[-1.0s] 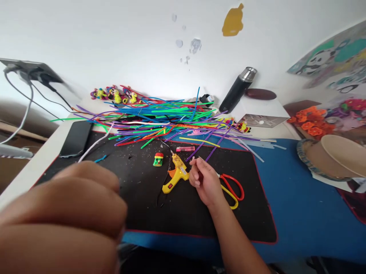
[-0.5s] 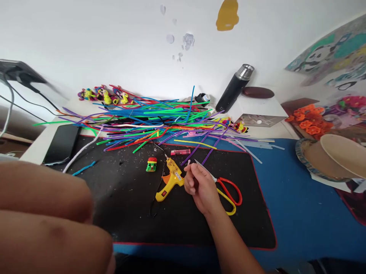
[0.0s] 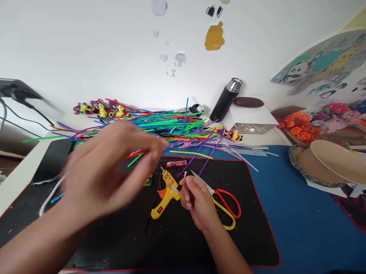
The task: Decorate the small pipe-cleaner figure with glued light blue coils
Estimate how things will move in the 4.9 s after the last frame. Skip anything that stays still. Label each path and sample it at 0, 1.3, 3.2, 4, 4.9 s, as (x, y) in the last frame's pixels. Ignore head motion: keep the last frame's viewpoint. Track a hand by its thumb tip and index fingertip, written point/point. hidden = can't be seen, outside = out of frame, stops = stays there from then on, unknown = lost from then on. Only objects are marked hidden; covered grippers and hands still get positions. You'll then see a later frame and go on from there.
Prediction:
long dark blue pipe cleaner: hidden hidden (53, 82) (117, 112) (175, 154)
right hand: (187, 175)/(181, 185) (189, 178)/(182, 184) (174, 149)/(171, 157) (175, 155)/(173, 161) (178, 153)/(176, 159)

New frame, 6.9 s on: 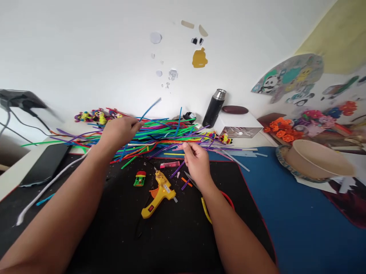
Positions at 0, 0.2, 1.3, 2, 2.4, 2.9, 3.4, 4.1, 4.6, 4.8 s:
long purple pipe cleaner: hidden hidden hidden (194, 143) (190, 96) (185, 152) (176, 154) (179, 156) stops
left hand: (142, 122)/(135, 131) (149, 129)/(144, 128) (204, 153)/(201, 153) (210, 135)/(207, 137) (187, 105)/(186, 106) (161, 159)/(161, 160) (144, 156)/(143, 158) (138, 165)/(140, 165) (132, 165)/(134, 168) (134, 167)/(136, 170)
right hand: (182, 142)/(178, 149) (171, 150)/(170, 158) unknown

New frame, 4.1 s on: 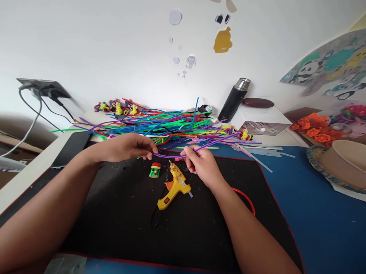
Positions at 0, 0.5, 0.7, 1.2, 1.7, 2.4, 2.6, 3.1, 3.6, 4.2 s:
left hand: (155, 156)/(156, 156) (148, 156)/(150, 159) (150, 158)/(151, 161) (149, 161)/(150, 164) (149, 161)/(150, 165) (150, 162)/(150, 166) (149, 162)/(149, 165) (151, 155)/(151, 159) (150, 153)/(153, 157) (140, 133)/(140, 137)
right hand: (184, 146)/(182, 155) (180, 148)/(179, 159) (180, 149)/(178, 159) (180, 149)/(178, 159) (180, 149)/(178, 159) (180, 148)/(178, 159) (180, 148)/(178, 159) (181, 147)/(179, 157) (187, 141)/(184, 152) (191, 138)/(189, 153)

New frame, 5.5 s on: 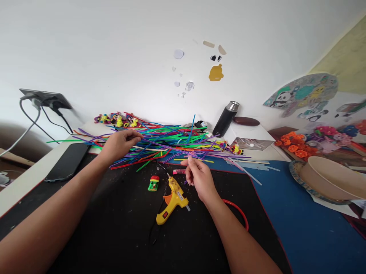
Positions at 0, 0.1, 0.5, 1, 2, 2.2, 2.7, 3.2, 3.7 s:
left hand: (141, 138)/(141, 139) (139, 135)/(139, 136) (141, 139)/(140, 139) (146, 141)/(146, 141) (208, 164)/(200, 165) unknown
right hand: (188, 155)/(182, 165) (188, 156)/(181, 165) (184, 159)/(178, 167) (174, 166)/(175, 173) (174, 165)/(178, 172) (175, 166)/(177, 172) (165, 176)/(174, 184) (164, 168)/(172, 176) (170, 176)/(175, 181)

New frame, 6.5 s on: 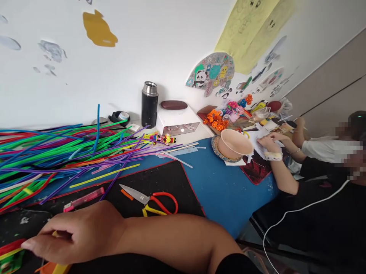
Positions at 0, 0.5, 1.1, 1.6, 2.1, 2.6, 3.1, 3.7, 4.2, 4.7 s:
short light blue pipe cleaner: hidden hidden hidden hidden hidden hidden (44, 148) (75, 187) (69, 191) (62, 196)
right hand: (13, 260)/(37, 251) (21, 257)/(54, 247) (94, 183)/(99, 195) (67, 219)/(74, 228) (59, 230)/(72, 235) (63, 225)/(73, 232) (72, 208)/(73, 216) (85, 193)/(84, 183) (84, 195)/(84, 197) (78, 199)/(78, 206)

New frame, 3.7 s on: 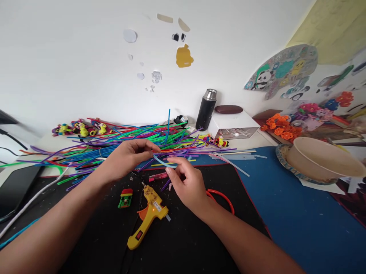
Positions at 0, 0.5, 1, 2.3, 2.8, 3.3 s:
short light blue pipe cleaner: (162, 162) (159, 164) (156, 166) (136, 192) stops
left hand: (158, 153)/(159, 152) (155, 155)/(159, 153) (145, 163)/(149, 167) (116, 192)/(117, 196) stops
right hand: (168, 168)/(166, 162) (166, 170)/(164, 173) (164, 172)/(161, 177) (157, 185)/(155, 190) (156, 186)/(155, 192) (156, 187)/(155, 193)

